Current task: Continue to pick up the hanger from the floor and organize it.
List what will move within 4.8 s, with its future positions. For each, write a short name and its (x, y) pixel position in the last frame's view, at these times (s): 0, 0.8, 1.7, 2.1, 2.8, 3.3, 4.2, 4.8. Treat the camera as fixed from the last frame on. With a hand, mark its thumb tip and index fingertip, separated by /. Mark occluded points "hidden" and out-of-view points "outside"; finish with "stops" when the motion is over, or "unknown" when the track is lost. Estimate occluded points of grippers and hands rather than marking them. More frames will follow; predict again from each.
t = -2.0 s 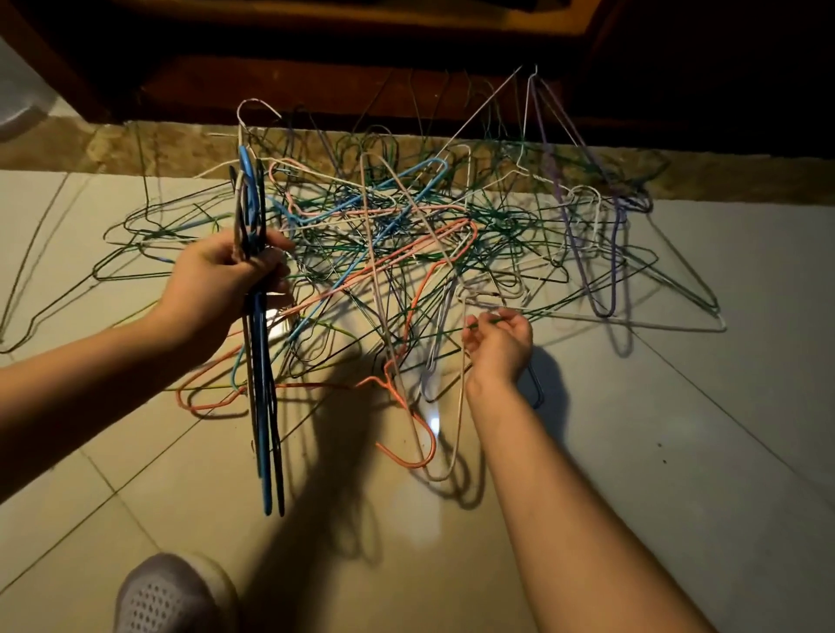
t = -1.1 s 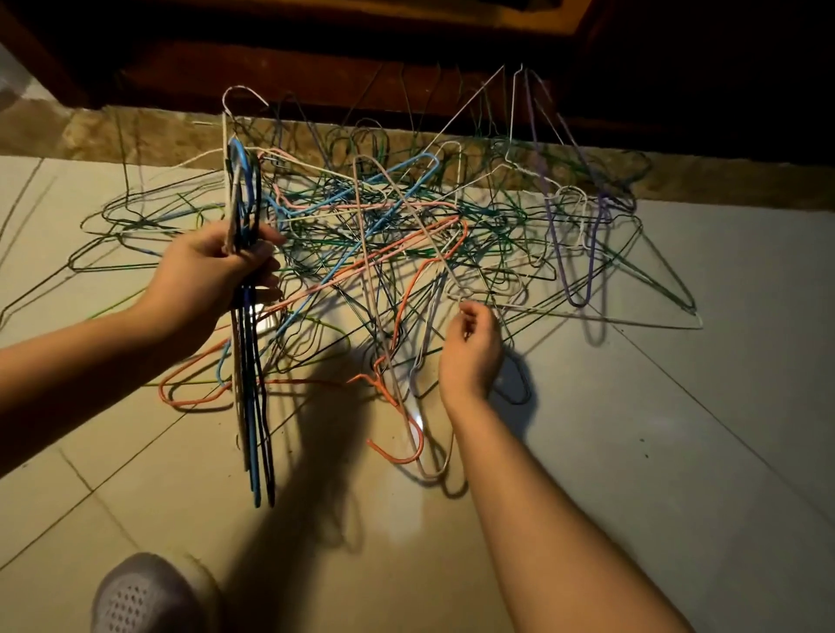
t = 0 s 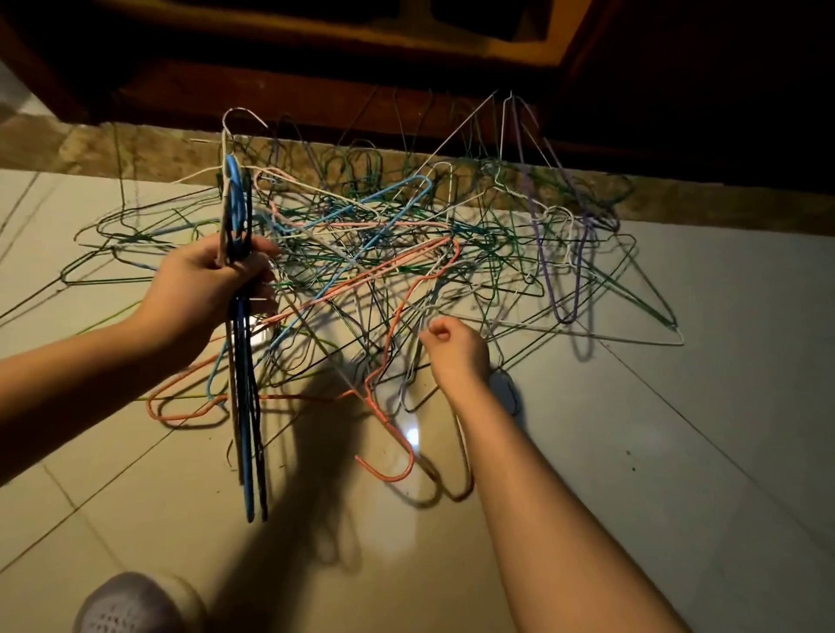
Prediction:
bunch of mixed hangers: (241, 326) (246, 326) (254, 340) (264, 356) (165, 356) (109, 368) (75, 363) (44, 373)
beige hanger: (391, 359) (379, 268) (403, 317) (313, 325) (181, 353) (141, 370) (107, 364) hidden
orange hanger: (339, 337) (339, 337) (339, 337) (339, 337) (339, 337) (315, 337) (340, 331) (249, 372)
left hand: (260, 256)/(279, 251) (269, 239)/(284, 223) (275, 280)/(286, 263) (303, 303)/(318, 268) (195, 284)/(201, 267) (132, 292)/(130, 279) (76, 279)/(71, 259) (23, 292)/(15, 269)
right hand: (423, 329)/(424, 331) (387, 277)/(385, 288) (406, 328)/(407, 332) (312, 343)/(311, 329) (397, 375)/(353, 356) (343, 357)/(340, 347) (332, 287)/(333, 310) (249, 309)/(229, 332)

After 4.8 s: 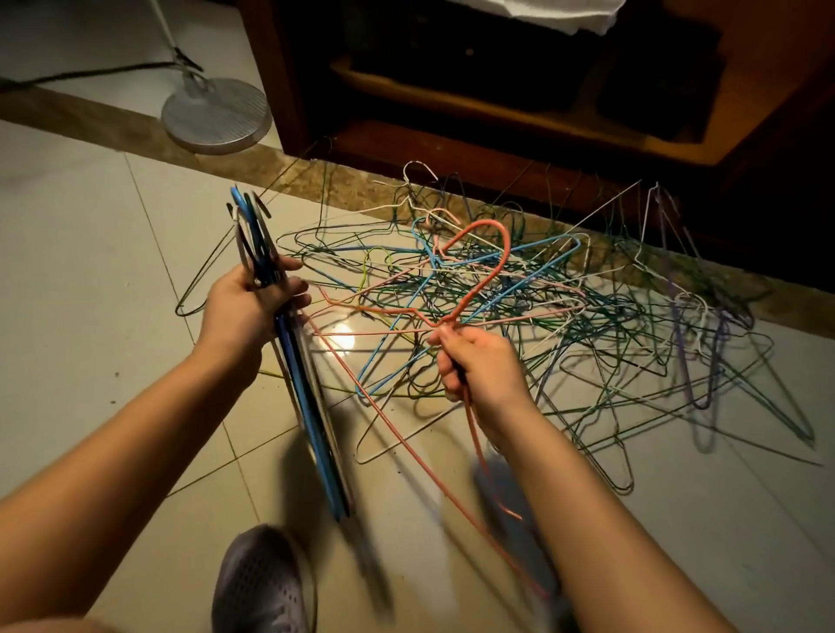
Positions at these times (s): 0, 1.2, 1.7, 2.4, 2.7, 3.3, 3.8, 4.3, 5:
bunch of mixed hangers: (292, 342) (521, 367) (600, 348) (638, 346) (635, 343) (634, 348) (641, 341) (621, 338) (615, 329)
orange hanger: (437, 378) (657, 405) (774, 381) (816, 372) (814, 367) (811, 373) (811, 373) (773, 373) (760, 369)
purple hanger: (691, 300) (691, 300) (691, 300) (695, 301) (697, 308) (696, 326) (728, 330) (748, 328) (798, 329)
left hand: (296, 280)/(301, 263) (553, 309)/(572, 287) (650, 278)/(665, 271) (678, 277)/(694, 269) (673, 276)/(689, 269) (672, 278)/(691, 272) (690, 261)/(706, 253) (670, 257)/(686, 250) (669, 247)/(682, 240)
right hand: (441, 328)/(428, 342) (557, 319)/(552, 288) (686, 358)/(737, 369) (717, 372)/(711, 366) (710, 382)/(709, 377) (698, 408)/(694, 396) (718, 417)/(723, 409) (749, 415)/(750, 405) (777, 450)/(758, 436)

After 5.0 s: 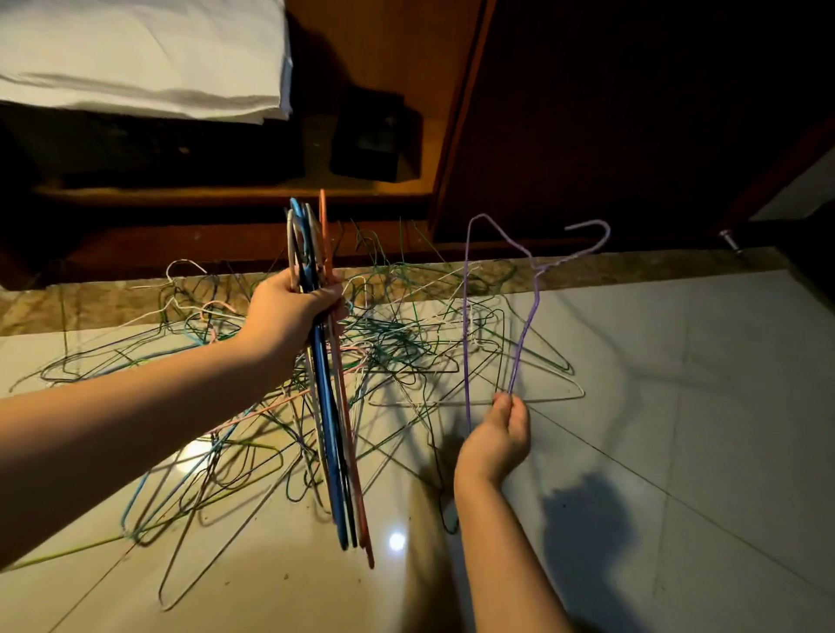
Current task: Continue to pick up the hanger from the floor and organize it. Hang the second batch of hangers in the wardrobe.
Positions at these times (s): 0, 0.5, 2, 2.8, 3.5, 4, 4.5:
bunch of mixed hangers: (325, 365) (320, 369) (307, 277) hidden hidden hidden hidden
orange hanger: (343, 378) (337, 376) (322, 277) hidden hidden hidden hidden
purple hanger: (502, 300) (433, 322) (324, 264) hidden hidden hidden hidden
left hand: (341, 286)/(341, 279) (334, 289)/(336, 282) (303, 225)/(288, 207) unknown
right hand: (506, 400)/(498, 393) (457, 410)/(453, 407) (372, 325)/(350, 315) unknown

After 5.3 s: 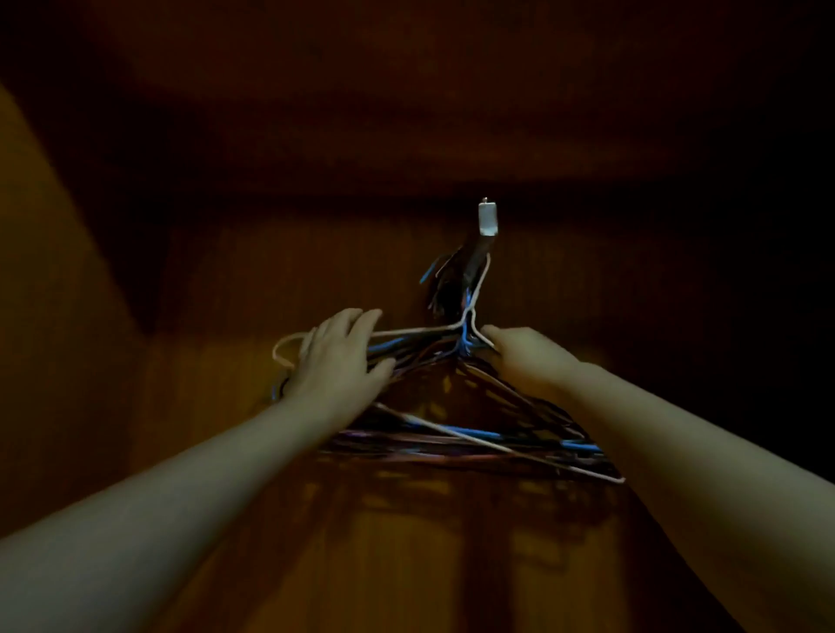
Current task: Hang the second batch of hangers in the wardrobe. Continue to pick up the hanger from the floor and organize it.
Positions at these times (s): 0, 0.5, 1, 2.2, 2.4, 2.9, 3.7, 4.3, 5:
bunch of mixed hangers: (450, 385) (448, 405) (456, 403) hidden hidden hidden hidden hidden hidden
left hand: (394, 350)/(378, 300) (386, 372)/(389, 346) (377, 388)/(378, 362) unknown
right hand: (478, 348)/(476, 349) (485, 367)/(473, 338) (452, 379)/(476, 337) unknown

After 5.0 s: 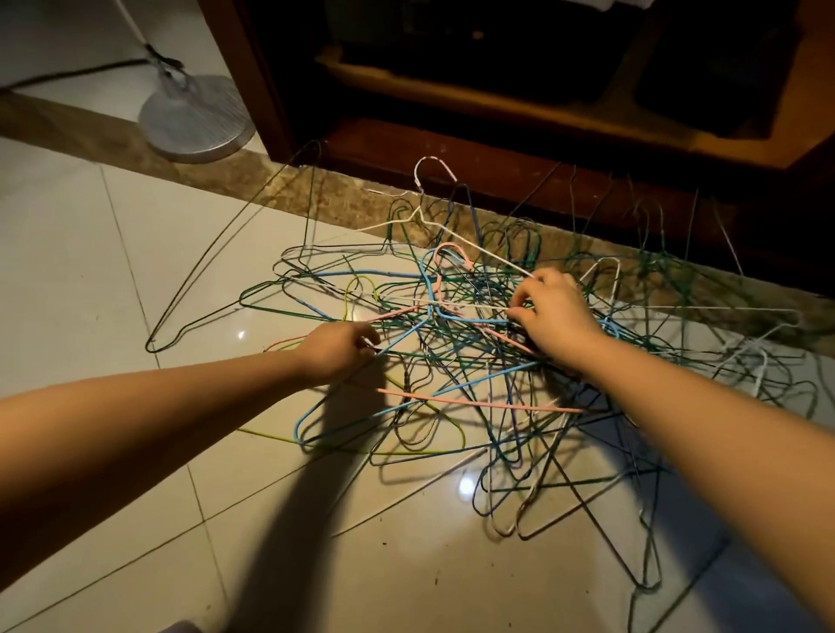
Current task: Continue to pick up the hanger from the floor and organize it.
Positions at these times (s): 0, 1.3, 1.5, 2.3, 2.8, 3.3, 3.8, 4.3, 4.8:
white hanger: (437, 241) (483, 214) (467, 213) (342, 292) (190, 347) (252, 314) (330, 293) (335, 329) (306, 331)
pink hanger: (437, 352) (437, 352) (437, 352) (437, 352) (437, 352) (431, 359) (429, 357) (413, 344) (372, 323)
light blue hanger: (444, 350) (444, 350) (444, 350) (444, 350) (444, 350) (426, 350) (443, 347) (447, 319) (445, 277)
left hand: (371, 347)/(379, 337) (330, 294)/(331, 298) (332, 293)/(336, 299) (334, 244)/(355, 273) (216, 275)/(239, 301) (256, 301)/(260, 317) (336, 297)/(344, 298) (373, 331)/(385, 332) (344, 321)/(353, 322)
right hand: (508, 307)/(511, 302) (561, 273)/(550, 268) (568, 270)/(554, 262) (501, 260)/(489, 249) (416, 314)/(423, 303) (404, 312)/(429, 310) (412, 316)/(424, 308) (405, 296)/(411, 282) (437, 268)/(433, 252)

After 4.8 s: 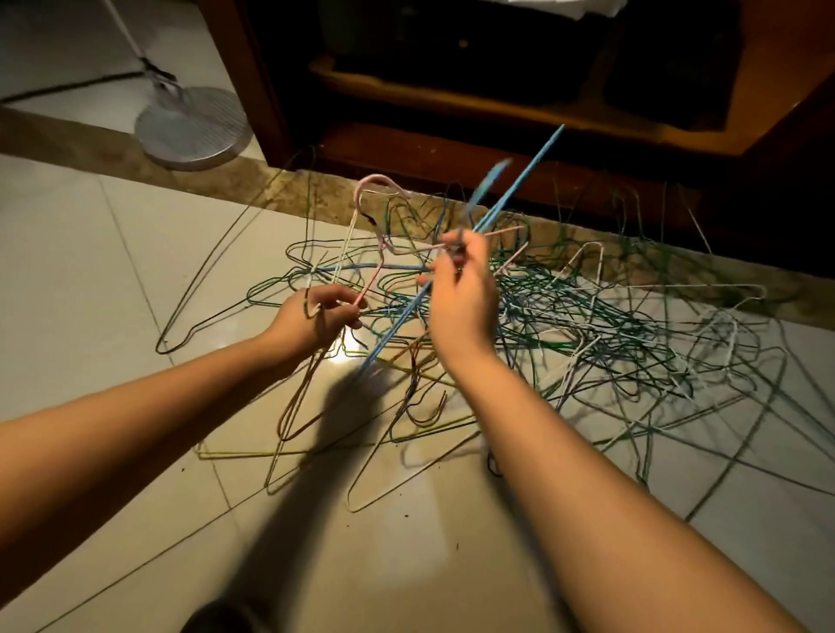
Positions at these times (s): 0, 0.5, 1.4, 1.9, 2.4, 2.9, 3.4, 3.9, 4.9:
white hanger: (320, 320) (286, 301) (197, 243) (244, 281) (253, 271) (263, 279) (383, 270) (412, 315) (363, 337)
pink hanger: (385, 307) (318, 285) (269, 209) (284, 286) (320, 297) (366, 228) (408, 303) (423, 364) (375, 406)
light blue hanger: (457, 255) (477, 271) (400, 233) (372, 254) (358, 245) (391, 183) (424, 258) (457, 324) (394, 397)
left hand: (357, 306)/(368, 306) (313, 285)/(320, 286) (244, 212)/(252, 221) (297, 277)/(301, 283) (284, 276)/(305, 289) (299, 270)/(297, 221) (419, 273)/(444, 219) (446, 320)/(473, 281) (383, 344)/(398, 305)
right hand: (446, 249)/(441, 236) (471, 254)/(472, 254) (399, 226)/(384, 231) (336, 262)/(349, 246) (327, 238)/(326, 218) (395, 183)/(388, 178) (417, 256)/(403, 244) (450, 314)/(435, 286) (395, 342)/(394, 321)

